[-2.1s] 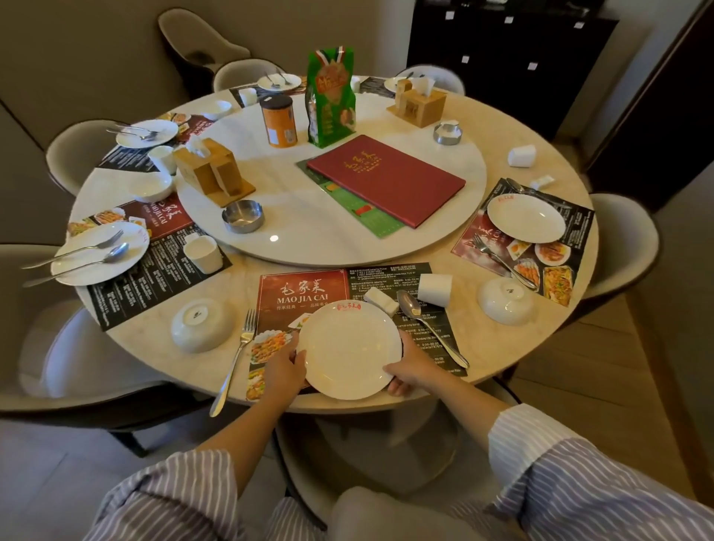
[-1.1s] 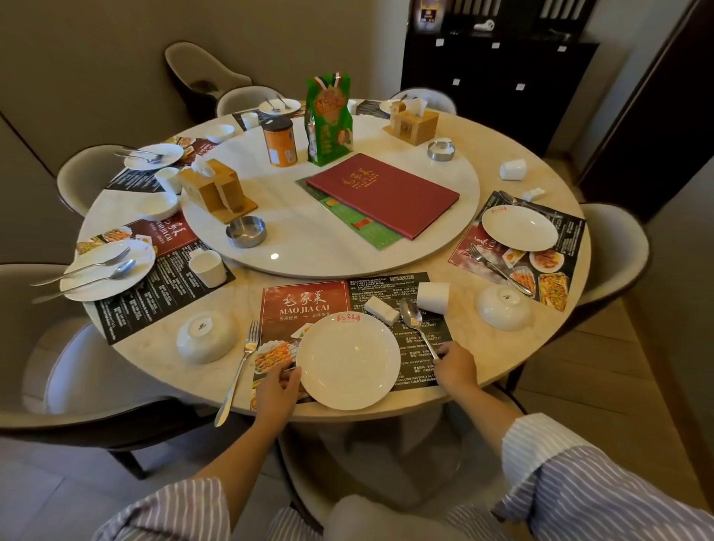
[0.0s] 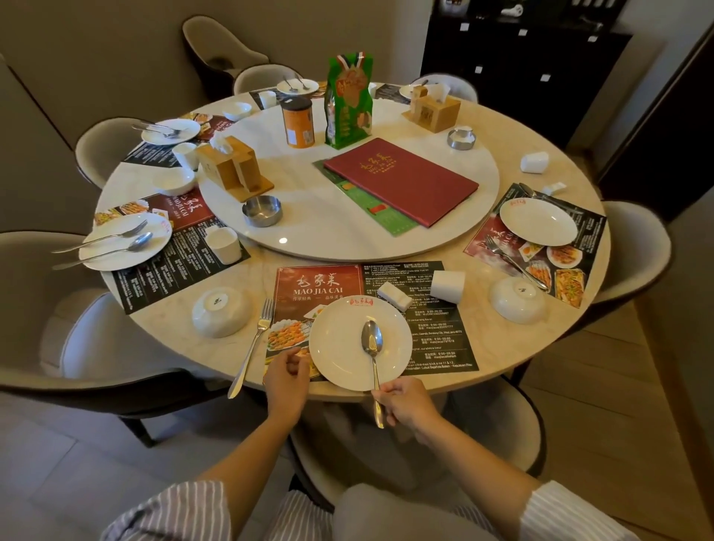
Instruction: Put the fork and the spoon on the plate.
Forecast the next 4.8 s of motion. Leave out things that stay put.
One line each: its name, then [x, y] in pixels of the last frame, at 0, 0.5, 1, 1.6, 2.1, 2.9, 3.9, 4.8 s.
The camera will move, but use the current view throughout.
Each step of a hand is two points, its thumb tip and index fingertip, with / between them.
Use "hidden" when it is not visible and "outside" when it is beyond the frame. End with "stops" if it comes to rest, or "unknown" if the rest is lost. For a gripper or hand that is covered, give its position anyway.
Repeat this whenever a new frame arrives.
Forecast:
metal spoon: [374, 366] [372, 363] [373, 362] [373, 360] [373, 360] [371, 350] stops
metal fork: [252, 347] [254, 342] [262, 348] [333, 349] [350, 362] stops
white tea cup: [448, 286] [448, 286] [448, 286] [448, 286] [448, 286] [448, 286] [437, 263] [437, 261]
left hand: [303, 357]/[299, 350] [241, 376]/[230, 369] [265, 379]/[255, 384] [334, 388]/[329, 381] [351, 401]/[348, 394] [322, 364]/[315, 373] [302, 331]/[297, 318] [303, 334]/[297, 318]
right hand: [374, 391]/[374, 401] [371, 388]/[374, 400] [369, 388]/[375, 399] [371, 383]/[375, 393] [369, 385]/[374, 393] [422, 348]/[419, 364] [435, 265]/[445, 265] [390, 296]/[397, 280]

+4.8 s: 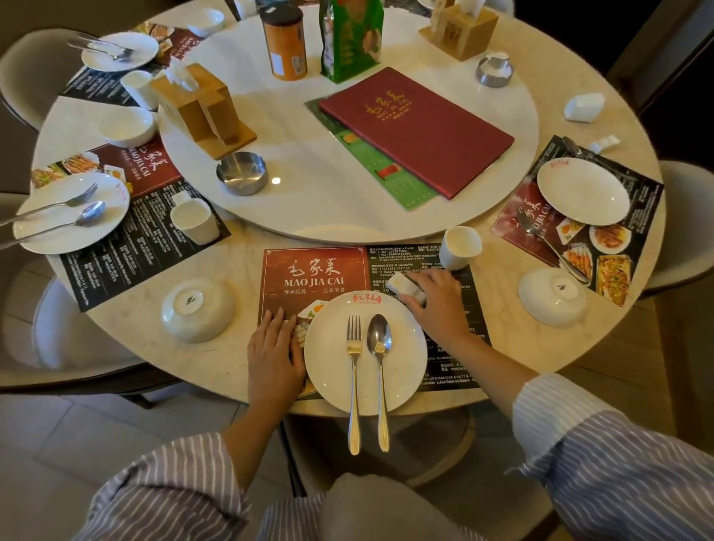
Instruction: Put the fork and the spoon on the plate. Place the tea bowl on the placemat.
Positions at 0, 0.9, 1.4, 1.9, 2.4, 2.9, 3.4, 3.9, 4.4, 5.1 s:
white chopstick rest: [406, 288] [398, 260] stops
small white bowl: [197, 309] [197, 309] [198, 308] [209, 308] [238, 278] [272, 269] [282, 262] [272, 261] stops
left hand: [297, 340]/[290, 318] [297, 339]/[292, 317] [167, 309]/[160, 300] [165, 293]/[171, 315] [185, 258]/[208, 286] [232, 266]/[237, 271] [247, 269]/[246, 268] [253, 285]/[239, 269] [440, 368]/[417, 324] outside/[697, 370]
right hand: [402, 294]/[410, 272] [416, 275]/[399, 245] [270, 284]/[269, 288] [227, 284]/[233, 293] [235, 268]/[238, 265] [279, 273]/[283, 258] [301, 272]/[306, 260] [337, 288]/[342, 274] [529, 383]/[554, 343] outside

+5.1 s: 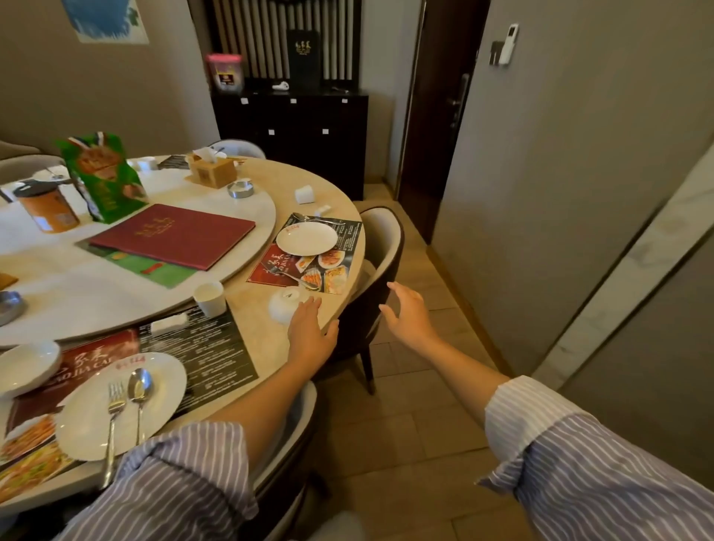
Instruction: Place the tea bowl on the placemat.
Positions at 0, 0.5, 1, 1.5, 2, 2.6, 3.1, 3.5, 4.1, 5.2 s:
white plate with red lettering: [307, 239] [307, 239] [308, 237] [302, 251] [307, 254] [322, 256] [327, 254] [329, 251] stops
metal fork: [290, 277] [290, 277] [290, 277] [290, 277] [290, 277] [290, 277] [290, 277] [290, 277] [289, 270] [320, 256]
metal spoon: [320, 221] [320, 221] [320, 221] [320, 221] [320, 221] [320, 221] [320, 221] [320, 221] [316, 221] [338, 243]
left hand: [336, 318]/[318, 296] [342, 264]/[332, 257] [317, 240]/[302, 240] [310, 248]/[292, 247] [324, 249]/[303, 254] [339, 255]/[319, 260] [345, 255]/[326, 262] [345, 254]/[326, 263] [318, 277]/[304, 277] [341, 254]/[333, 262]
right hand: [382, 303]/[389, 281] [366, 253]/[368, 240] [342, 224]/[344, 218] [332, 239]/[329, 235] [335, 235]/[322, 227] [346, 239]/[330, 232] [346, 238]/[331, 230] [341, 234]/[331, 231] [335, 223]/[333, 222] [360, 238]/[360, 241]

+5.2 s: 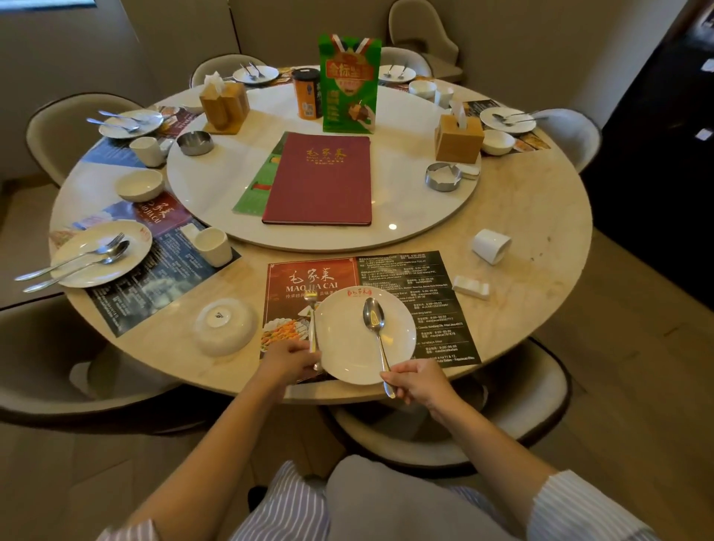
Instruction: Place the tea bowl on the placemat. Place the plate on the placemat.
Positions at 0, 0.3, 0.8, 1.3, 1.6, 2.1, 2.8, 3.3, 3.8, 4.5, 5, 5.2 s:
metal fork: [312, 326] [342, 352] [346, 352] [344, 342] stops
small white bowl: [224, 325] [224, 325] [224, 325] [224, 325] [224, 325] [225, 326] [232, 293] [261, 276] [267, 267] stops
white chopstick rest: [471, 287] [471, 287] [471, 287] [471, 287] [471, 287] [471, 287] [471, 287] [471, 287] [471, 287] [471, 283] [449, 278] [431, 270]
left hand: [321, 355]/[315, 349] [348, 392]/[345, 384] [355, 395]/[351, 390] [337, 373]/[319, 367] [254, 321]/[245, 322] [211, 316]/[189, 327] [206, 261]/[222, 300] [234, 276]/[245, 281] [249, 269]/[242, 264] [289, 330]/[279, 318] stops
right hand: [381, 375]/[386, 377] [375, 386]/[389, 381] [376, 384]/[396, 386] [379, 356]/[398, 362] [316, 314]/[323, 322] [255, 317]/[259, 323] [231, 284]/[235, 282] [259, 288]/[282, 263] [282, 281]/[298, 268] [454, 285]/[450, 281] [433, 295]/[443, 272] [418, 284]/[423, 264]

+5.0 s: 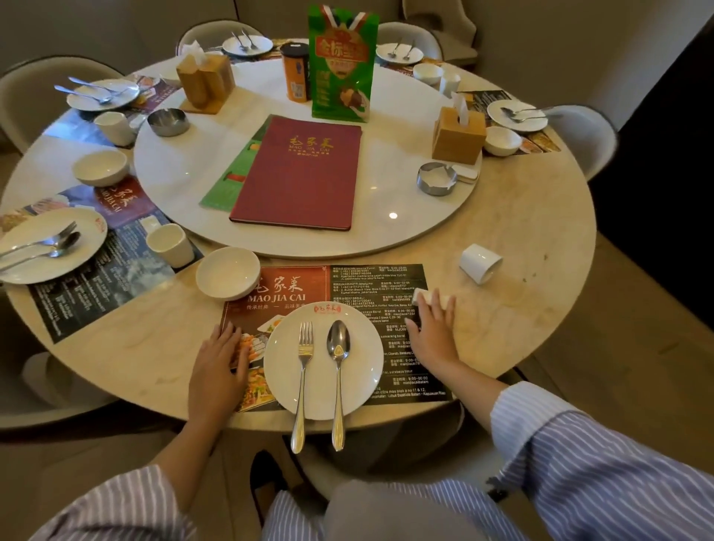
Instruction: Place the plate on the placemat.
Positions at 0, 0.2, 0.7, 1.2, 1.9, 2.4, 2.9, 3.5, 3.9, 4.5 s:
white chopstick rest: [430, 297] [411, 285] [398, 273] [398, 273] [398, 273] [398, 273] [394, 271] [367, 271] stops
right hand: [407, 317]/[422, 291] [392, 304]/[401, 280] [381, 293]/[387, 268] [380, 293]/[386, 267] [465, 276]/[499, 247] [468, 274]/[495, 249] [375, 288]/[385, 263] [350, 288]/[357, 263] [361, 277]/[377, 247] [461, 272]/[486, 253]

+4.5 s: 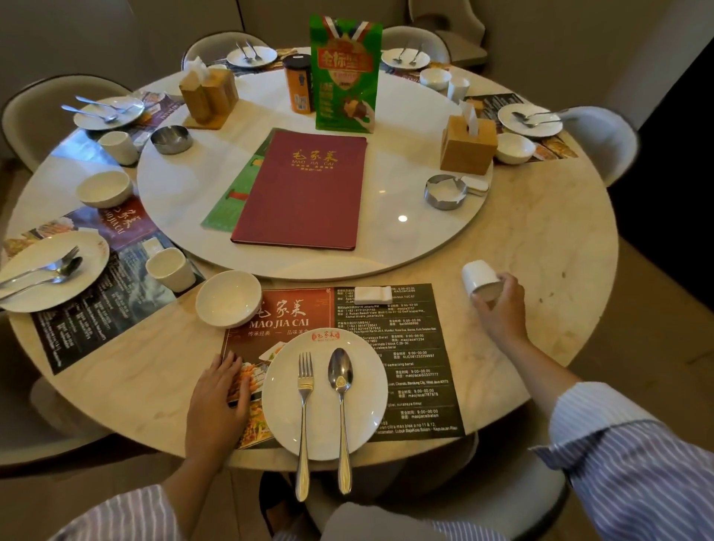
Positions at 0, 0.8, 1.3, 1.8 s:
white tea cup: [482, 280] [429, 286] [422, 286] [422, 284]
right hand: [473, 295]/[500, 274] [415, 277]/[436, 277] [406, 274]/[436, 264] [411, 281]/[437, 256]

